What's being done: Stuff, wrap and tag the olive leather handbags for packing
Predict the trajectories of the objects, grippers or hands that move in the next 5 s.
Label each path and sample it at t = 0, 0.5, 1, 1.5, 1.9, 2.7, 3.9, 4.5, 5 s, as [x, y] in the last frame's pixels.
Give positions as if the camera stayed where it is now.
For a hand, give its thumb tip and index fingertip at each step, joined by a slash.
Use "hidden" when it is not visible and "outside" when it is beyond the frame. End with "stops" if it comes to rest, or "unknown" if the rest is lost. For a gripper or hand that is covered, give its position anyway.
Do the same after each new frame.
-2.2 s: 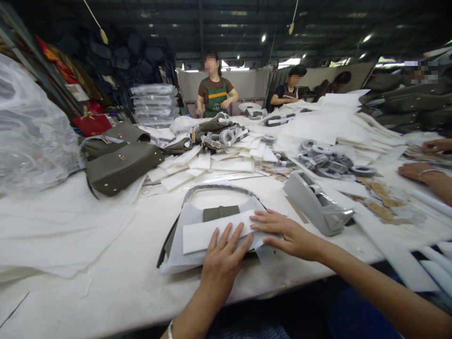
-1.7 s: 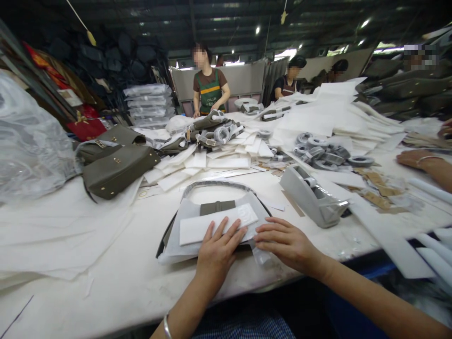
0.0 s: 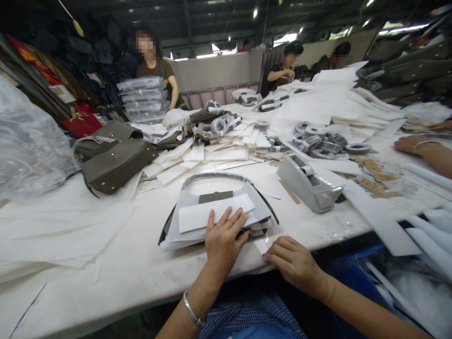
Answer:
piece of clear adhesive tape: [263, 245] [263, 253] [256, 242] [255, 243] [260, 253] [258, 260] [248, 222] stops
left hand: [248, 229]/[248, 215] [246, 230]/[250, 216] [246, 231]/[249, 216] [252, 230]/[249, 216] [249, 230]/[249, 217] [247, 229]/[250, 217] [242, 235]/[250, 227] stops
right hand: [272, 257]/[265, 259] [274, 272]/[265, 270] [259, 239]/[260, 244] [255, 237]/[259, 247] [274, 271]/[264, 248] [268, 268]/[255, 269] [247, 218]/[249, 217] [319, 174]/[319, 176] unknown

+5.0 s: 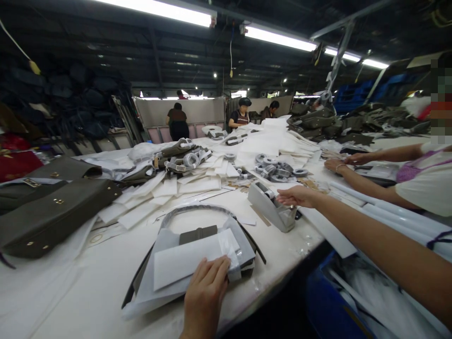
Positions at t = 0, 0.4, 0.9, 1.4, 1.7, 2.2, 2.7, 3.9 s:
piece of clear adhesive tape: hidden [302, 218] [299, 234] [233, 259] [225, 250] [227, 246] [225, 234] [227, 242]

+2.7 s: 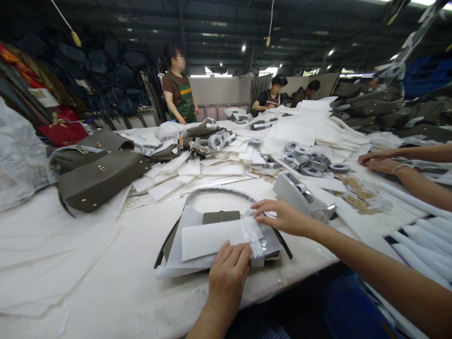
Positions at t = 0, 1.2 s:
right hand: [257, 218]/[255, 218] [291, 228]/[285, 231]

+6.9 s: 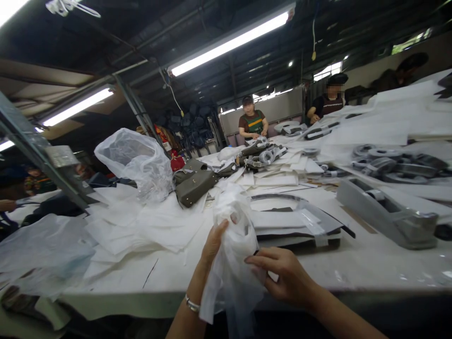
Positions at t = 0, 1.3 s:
bundle of translucent white wrapping strips: [234, 250] [253, 226]
left hand: [228, 220]/[232, 218] [253, 219]/[254, 202]
right hand: [256, 271]/[248, 270] [260, 221]/[251, 214]

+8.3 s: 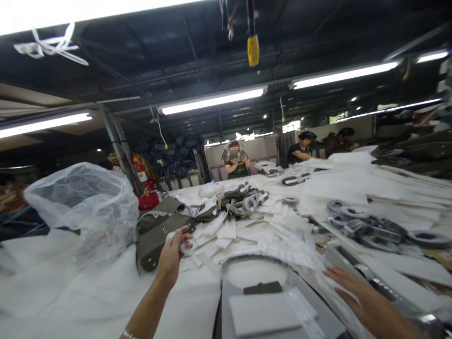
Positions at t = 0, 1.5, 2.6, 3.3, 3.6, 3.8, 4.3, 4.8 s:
single translucent white wrapping strip: hidden [273, 275] [292, 325] outside outside outside outside outside
left hand: [185, 228]/[189, 227] [250, 229]/[258, 230] [274, 263]/[287, 261] outside outside outside [315, 334]/[326, 323] outside

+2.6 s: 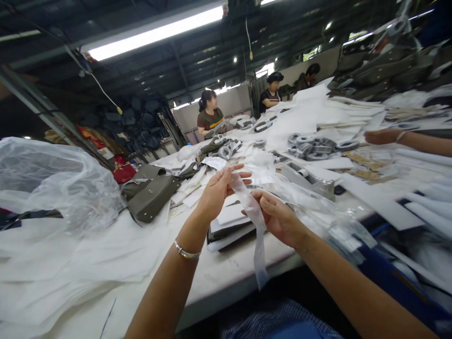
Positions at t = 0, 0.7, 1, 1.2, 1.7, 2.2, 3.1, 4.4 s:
single translucent white wrapping strip: [249, 202] [251, 229] [253, 225] [252, 225] [252, 221] [276, 222] [268, 224] [245, 180]
left hand: [231, 167]/[243, 167] [255, 191]/[266, 187] [260, 201]/[271, 195] [252, 200]/[263, 195] [255, 193]/[265, 190] [278, 192]/[284, 190] [253, 185]/[262, 186] [234, 232]/[234, 216]
right hand: [261, 198]/[252, 200] [264, 260]/[260, 243] [253, 256]/[251, 246] [254, 250]/[250, 249] [262, 236]/[250, 227] [267, 243]/[258, 238] [286, 254]/[283, 256] [265, 229]/[254, 218]

